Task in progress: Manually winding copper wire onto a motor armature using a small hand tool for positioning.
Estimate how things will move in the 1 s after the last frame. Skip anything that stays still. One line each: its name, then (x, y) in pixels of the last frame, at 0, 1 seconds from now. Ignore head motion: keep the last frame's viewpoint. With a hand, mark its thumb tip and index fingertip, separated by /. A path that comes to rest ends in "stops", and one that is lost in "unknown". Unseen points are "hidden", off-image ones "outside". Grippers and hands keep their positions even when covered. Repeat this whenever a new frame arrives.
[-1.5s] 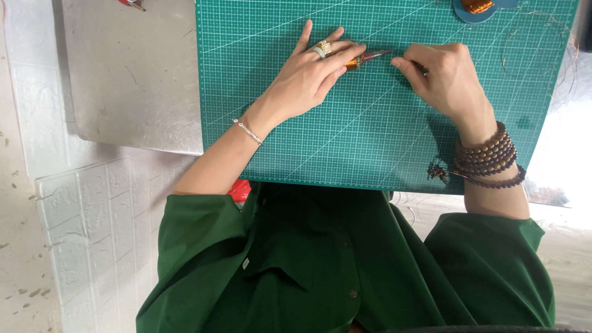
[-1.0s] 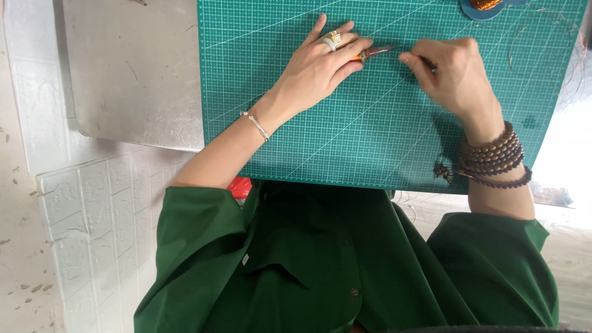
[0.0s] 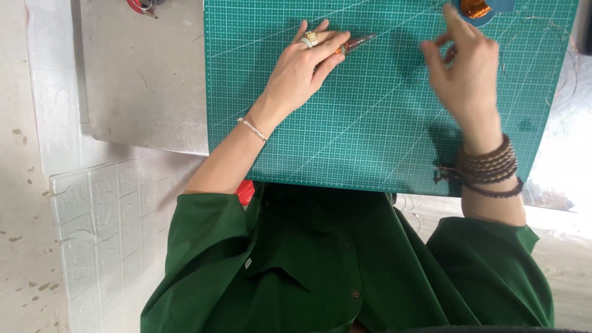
right hand: (432, 38)/(439, 14) (452, 42)/(436, 53)

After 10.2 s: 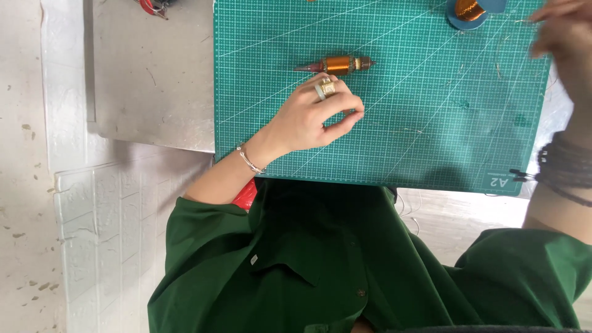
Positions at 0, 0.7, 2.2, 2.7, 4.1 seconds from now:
thin copper wire strand: (416, 130) (380, 64) (391, 46) (388, 49) (370, 66)
left hand: (361, 114)/(360, 112) (376, 74)/(376, 66) (349, 54)/(355, 56) (312, 54)/(328, 41) (325, 78)/(330, 56)
right hand: (517, 38)/(518, 28) (384, 64)/(374, 41) (394, 48)/(395, 55) (391, 47)/(393, 52) (372, 64)/(374, 65)

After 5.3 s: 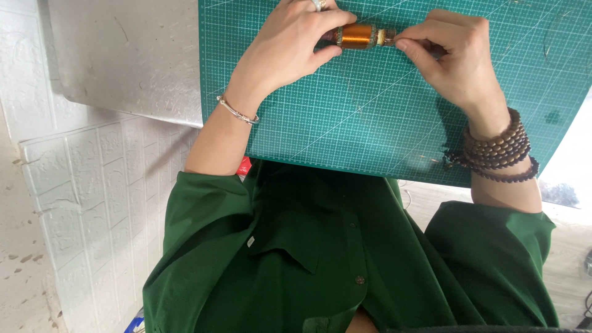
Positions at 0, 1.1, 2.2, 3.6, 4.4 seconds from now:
copper-wound motor armature: (356, 36) (362, 39) (366, 42) stops
thin copper wire strand: (393, 40) (381, 44) (357, 122) stops
left hand: (340, 50)/(350, 23) (343, 53)/(359, 21) (347, 55)/(364, 23) (348, 54)/(364, 22) (344, 34)/(339, 31)

